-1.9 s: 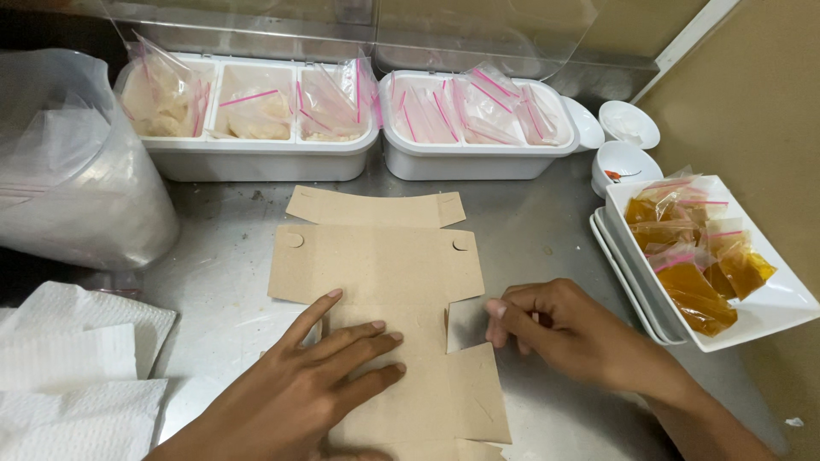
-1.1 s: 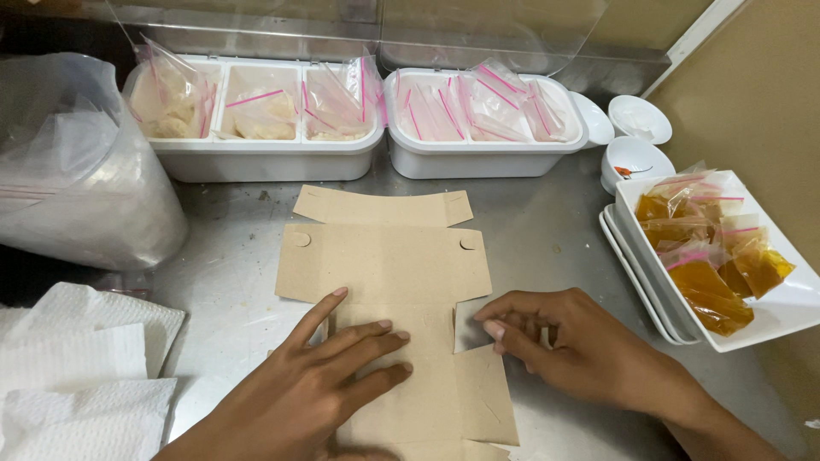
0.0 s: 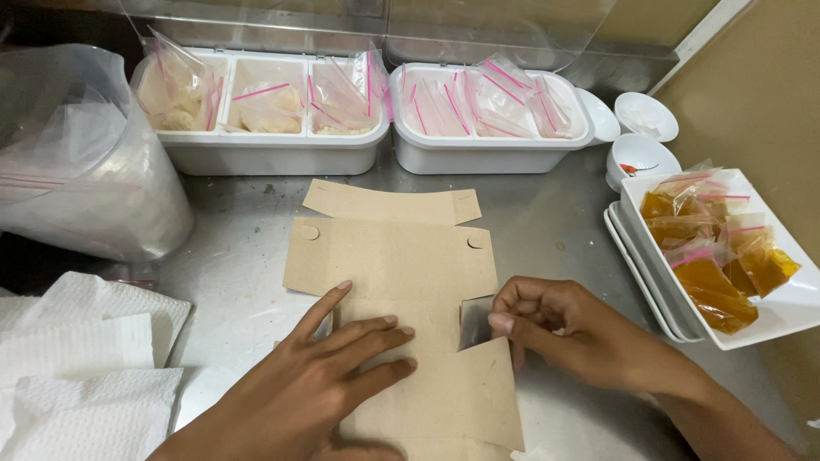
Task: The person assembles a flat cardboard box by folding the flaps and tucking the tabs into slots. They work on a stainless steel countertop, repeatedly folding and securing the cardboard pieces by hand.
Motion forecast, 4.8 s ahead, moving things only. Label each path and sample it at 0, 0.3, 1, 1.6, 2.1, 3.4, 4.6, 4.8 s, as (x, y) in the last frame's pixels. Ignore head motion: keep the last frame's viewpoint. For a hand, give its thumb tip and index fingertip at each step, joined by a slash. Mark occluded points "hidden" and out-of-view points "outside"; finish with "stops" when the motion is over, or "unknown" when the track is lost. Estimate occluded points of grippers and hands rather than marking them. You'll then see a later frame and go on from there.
left hand: outside/(411, 366) (413, 458)/(416, 349) (412, 456)/(416, 366) stops
right hand: (492, 321)/(501, 343) (486, 344)/(486, 349) (448, 363)/(472, 361) (450, 434)/(475, 380) (457, 356)/(501, 362) (457, 353)/(508, 365) (453, 435)/(491, 384) (451, 377)/(498, 377)

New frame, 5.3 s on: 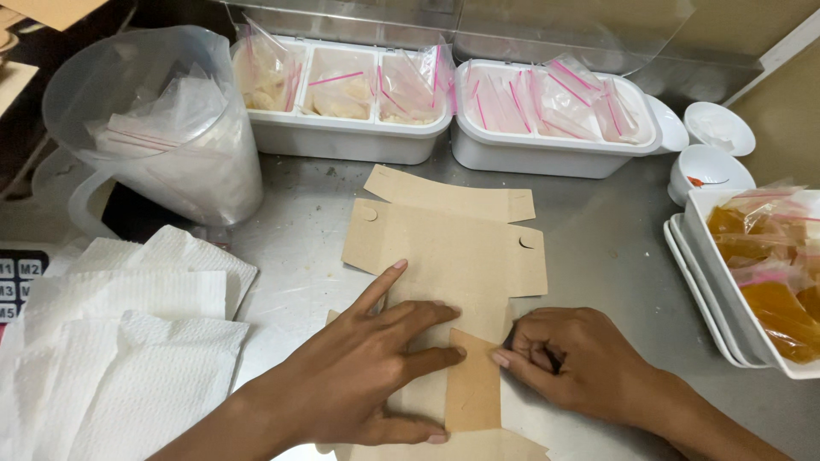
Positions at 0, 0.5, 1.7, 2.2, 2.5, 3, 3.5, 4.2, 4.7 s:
brown cardboard box blank: (438, 323) (446, 329) (430, 345) (411, 367) (413, 346) stops
left hand: (446, 442)/(460, 356) (440, 404)/(452, 324) (367, 421)/(342, 337) (375, 438)/(353, 383) (388, 437)/(388, 421) (346, 369)/(339, 357) (376, 365)/(354, 352) (367, 417)/(357, 366) (354, 448)/(355, 382)
right hand: (497, 357)/(541, 369) (487, 413)/(527, 374) (487, 404)/(483, 397) (402, 439)/(418, 422) (422, 417)/(435, 407) (417, 431)/(416, 418) (410, 421)/(409, 411) stops

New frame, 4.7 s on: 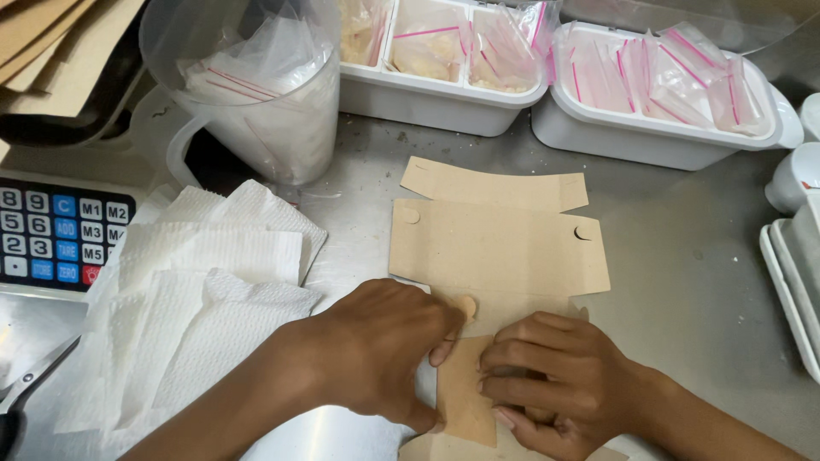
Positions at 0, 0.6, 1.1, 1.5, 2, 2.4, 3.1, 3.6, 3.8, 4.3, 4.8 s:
left hand: (427, 427)/(428, 362) (432, 338)/(427, 322) (439, 391)/(440, 336) (440, 425)/(449, 327) (445, 381)/(445, 327) (442, 343)/(442, 321) (443, 414)/(449, 334) (439, 434)/(451, 335) (440, 436)/(451, 338) (447, 385)/(447, 332) (441, 411)/(450, 333)

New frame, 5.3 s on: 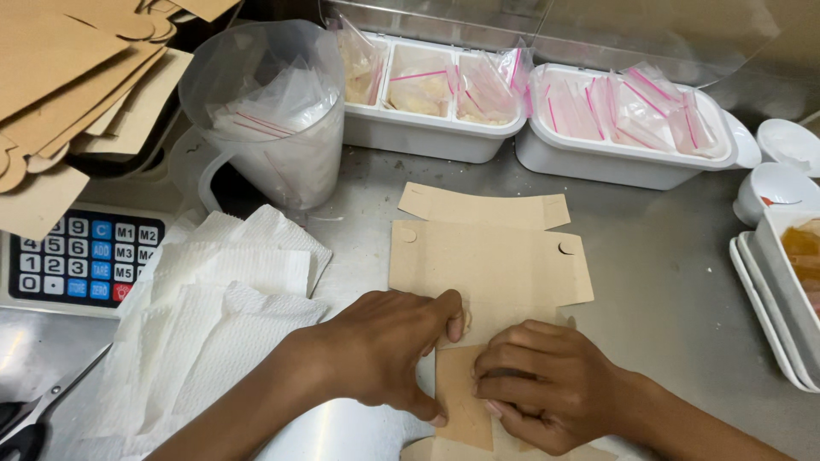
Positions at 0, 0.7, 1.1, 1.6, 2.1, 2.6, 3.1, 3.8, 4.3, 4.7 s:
brown cardboard box blank: (492, 341) (489, 345) (487, 343) (486, 344) (501, 346) (551, 332) (508, 262) (486, 303) (515, 268) (474, 323)
left hand: (435, 430)/(448, 343) (442, 414)/(450, 342) (436, 353)/(448, 335) (429, 419)/(444, 338) (429, 426)/(495, 359) (472, 376)/(444, 337) (415, 201)/(445, 174) (418, 222)/(424, 232) (416, 200)/(440, 213) (394, 246)/(373, 265)
right hand: (491, 397)/(481, 394) (480, 398)/(475, 390) (480, 401)/(473, 395) (523, 382)/(503, 375) (572, 375)/(564, 373) (666, 318)/(659, 309) (629, 267)/(635, 309) (556, 276)/(545, 282) (599, 265)/(572, 273) (551, 290)/(547, 306)

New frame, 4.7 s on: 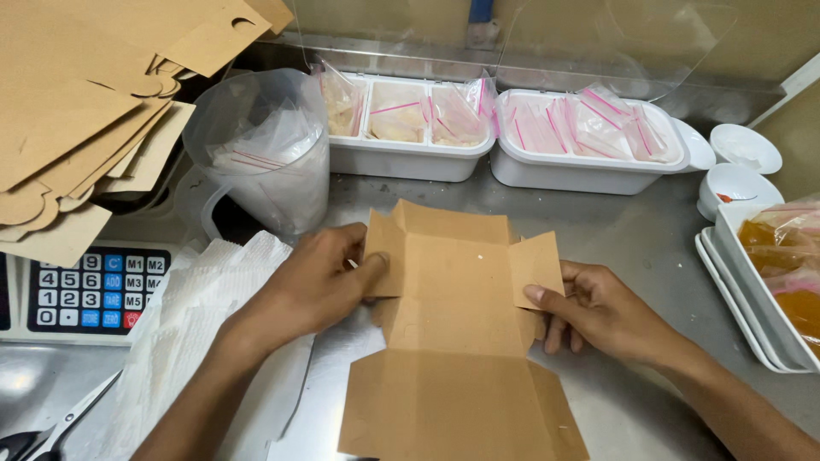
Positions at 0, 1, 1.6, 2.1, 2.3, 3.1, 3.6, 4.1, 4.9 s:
brown cardboard box blank: (457, 327) (455, 355) (457, 374) (439, 376) stops
left hand: (377, 258)/(360, 278) (474, 317)/(468, 284) (496, 339)/(468, 243) (483, 383)/(495, 279) (494, 381)/(502, 303) (474, 370)/(498, 320) stops
right hand: (528, 291)/(527, 307) (526, 331)/(556, 341) (519, 343)/(552, 351) (508, 387)/(509, 344) (510, 371)/(495, 350) (504, 326)/(524, 326) (497, 380)/(519, 378) (515, 318)/(541, 320) (507, 331)/(530, 331)

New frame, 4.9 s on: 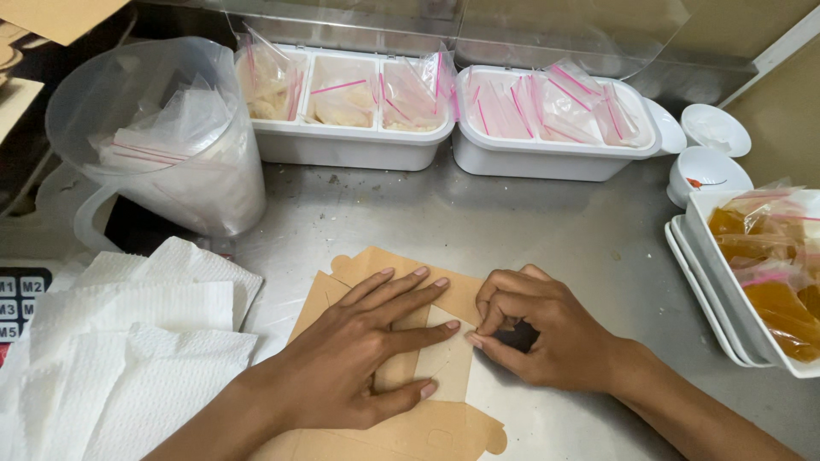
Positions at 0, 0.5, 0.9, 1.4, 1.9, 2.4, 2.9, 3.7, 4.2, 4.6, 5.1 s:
left hand: (432, 390)/(459, 330) (433, 393)/(459, 329) (432, 392)/(459, 331) (430, 392)/(457, 331) (430, 391)/(457, 330) (432, 392)/(458, 331) (430, 392)/(457, 331) (433, 393)/(459, 330) (431, 391)/(457, 329) (430, 393)/(457, 331) (341, 312)/(317, 265)
right hand: (468, 340)/(492, 340) (457, 386)/(482, 385) (458, 403)/(481, 398) (474, 335)/(499, 338) (472, 335)/(498, 339) (463, 374)/(486, 370) (458, 403)/(480, 398) (471, 336)/(497, 344) (458, 379)/(485, 378) (456, 401)/(478, 395) (467, 350)/(467, 346)

